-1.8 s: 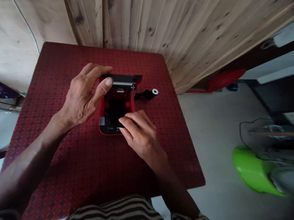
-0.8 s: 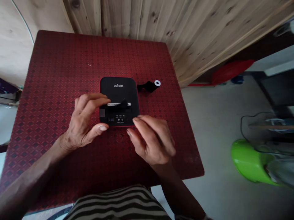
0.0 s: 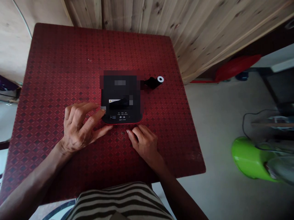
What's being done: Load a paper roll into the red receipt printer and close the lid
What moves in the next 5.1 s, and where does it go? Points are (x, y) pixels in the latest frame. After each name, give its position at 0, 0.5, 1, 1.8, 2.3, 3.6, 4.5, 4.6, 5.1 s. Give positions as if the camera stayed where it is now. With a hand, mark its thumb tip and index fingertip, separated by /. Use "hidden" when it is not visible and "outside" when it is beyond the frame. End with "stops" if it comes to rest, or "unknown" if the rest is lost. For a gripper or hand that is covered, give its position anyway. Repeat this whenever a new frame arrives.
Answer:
red receipt printer with black lid: (122, 98) (122, 96) (119, 86) stops
black paper roll with white ends: hidden (119, 99) (119, 99) (117, 97) (118, 97) (156, 99) stops
black paper roll with white ends: (157, 81) (157, 81) (157, 81) (157, 81) (157, 81) (157, 81) (120, 105) (119, 103) (116, 98)
left hand: (109, 124)/(109, 111) (109, 123)/(105, 113) (112, 125)/(105, 107) (113, 126)/(95, 95) (113, 126)/(96, 95) (112, 125)/(98, 93) (108, 130)/(100, 102) (109, 126)/(101, 102) (115, 124)/(115, 108)
right hand: (129, 129)/(133, 137) (128, 129)/(132, 137) (141, 102)/(134, 102) (118, 98)/(116, 99) (117, 98)/(116, 97) (160, 90)/(165, 76) (125, 110)/(119, 100) (123, 106)/(118, 96) (122, 93)/(117, 97)

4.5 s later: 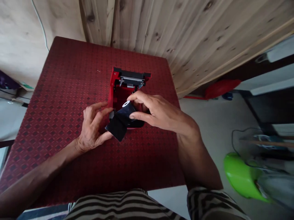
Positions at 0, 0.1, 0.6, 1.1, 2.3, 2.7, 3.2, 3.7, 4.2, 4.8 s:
red receipt printer with black lid: (127, 94) (127, 94) (127, 94) (127, 94) (127, 94) (129, 101) (127, 102) (126, 96) stops
black paper roll with white ends: (128, 110) (127, 108) (123, 105) (122, 103) (123, 105) (123, 109) hidden hidden hidden hidden
left hand: (114, 132)/(110, 106) (116, 128)/(111, 106) (121, 127)/(123, 113) (122, 127)/(123, 112) (120, 111)/(121, 93) (123, 82)/(126, 81) (122, 116)/(121, 107) (116, 117)/(119, 105) (114, 127)/(116, 114) (117, 127)/(118, 116)
right hand: (131, 115)/(127, 106) (129, 111)/(126, 103) (128, 101)/(122, 104) (129, 102)/(120, 100) (129, 114)/(125, 116) (132, 117)/(128, 117) (133, 120)/(128, 119) (135, 136)/(137, 135) (127, 139)/(130, 147) (127, 139)/(130, 146)

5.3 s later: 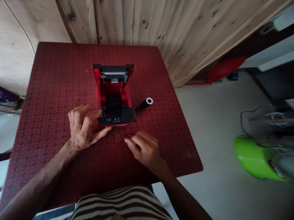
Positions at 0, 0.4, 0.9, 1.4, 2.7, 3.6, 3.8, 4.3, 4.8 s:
black paper roll with white ends: (147, 103) (147, 103) (147, 103) (147, 103) (147, 103) (127, 101) (116, 100) (114, 101) (112, 104)
black paper roll with white ends: (113, 101) (113, 101) (112, 97) (111, 97) (145, 84) stops
left hand: (109, 125)/(102, 113) (110, 129)/(92, 103) (109, 129)/(92, 100) (109, 129)/(93, 100) (108, 128)/(96, 99) stops
right hand: (128, 137)/(132, 146) (114, 101)/(110, 101) (113, 99)/(111, 98) (112, 99)/(111, 96) (153, 97)/(154, 87) (128, 107)/(121, 96) (117, 103)/(111, 101) (115, 99)/(112, 100) (116, 98)/(110, 103)

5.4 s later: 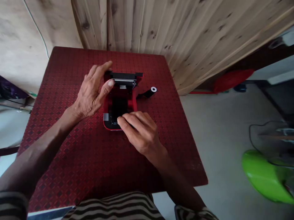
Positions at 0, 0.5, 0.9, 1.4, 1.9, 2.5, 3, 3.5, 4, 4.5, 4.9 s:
red receipt printer with black lid: (121, 98) (122, 104) (122, 105) (122, 106) (122, 106) (123, 105) (122, 98) stops
black paper roll with white ends: (119, 107) hidden hidden hidden hidden (120, 107) (120, 107) (116, 105) (117, 105) (130, 105) (147, 108)
left hand: (112, 84)/(110, 64) (114, 124)/(120, 108) (118, 134)/(118, 110) (111, 133)/(107, 117) (111, 130)/(110, 118) (112, 130)/(108, 119) (112, 129)/(108, 116) (113, 132)/(99, 105) (114, 133)/(101, 105) stops
right hand: (122, 120)/(119, 120) (120, 125)/(117, 124) (120, 127)/(118, 121) (129, 138)/(132, 145) (128, 137)/(131, 143) (128, 137)/(131, 144) (136, 124)/(133, 126) (120, 100)/(115, 102) (120, 102)/(115, 104) (131, 108)/(126, 101) (147, 112)/(147, 105)

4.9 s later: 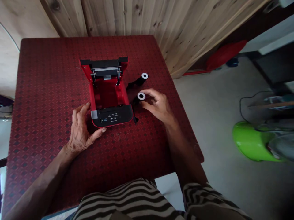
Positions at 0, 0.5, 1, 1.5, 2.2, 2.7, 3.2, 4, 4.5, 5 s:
red receipt printer with black lid: (108, 92) (108, 92) (108, 92) (108, 92) (108, 92) (108, 92) (108, 92) (109, 97) (109, 99) (107, 93)
black paper roll with white ends: (142, 78) (142, 78) (145, 76) (125, 101) (104, 102) (104, 100) (106, 101) hidden hidden hidden
left hand: (106, 130)/(89, 103) (105, 130)/(90, 103) (104, 130)/(88, 102) (116, 138)/(93, 100) (111, 125)/(106, 113) (114, 123)/(108, 109) (111, 126)/(106, 107) (92, 105)/(101, 97) (105, 127)/(103, 108) (101, 130)/(96, 116)
right hand: (139, 102)/(139, 95) (151, 96)/(150, 87) (142, 81)/(142, 76) (129, 111)/(123, 99) (111, 100)/(108, 100) (110, 95)/(107, 97) (110, 112)/(111, 113) (116, 118)/(111, 117) (117, 117)/(111, 118) (113, 152)/(117, 148)

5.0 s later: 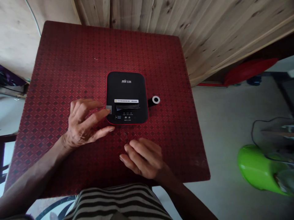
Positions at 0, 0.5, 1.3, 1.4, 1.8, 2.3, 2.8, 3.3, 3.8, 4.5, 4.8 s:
black paper roll with white ends: (154, 101) (154, 101) (154, 101) (154, 101) (154, 101) (154, 101) (154, 101) (154, 101) (161, 99) (126, 97) (121, 97)
black paper roll with white ends: hidden hidden (122, 99) (122, 99) (120, 95) (123, 95) (165, 77) (159, 82) stops
left hand: (113, 126)/(110, 111) (114, 124)/(111, 113) (117, 125)/(109, 107) (116, 125)/(105, 103) (113, 127)/(100, 96) (114, 127)/(102, 95) (112, 125)/(104, 96) (113, 125)/(104, 96) (113, 126)/(105, 96) stops
right hand: (121, 151)/(125, 147) (123, 143)/(125, 147) (137, 105)/(130, 103) (129, 96)/(124, 98) (122, 92)/(120, 93) (123, 97)/(119, 97) (163, 81)/(162, 74) (164, 92)/(166, 82) (156, 104)/(157, 96) (130, 101)/(122, 95) (128, 94)/(121, 96)

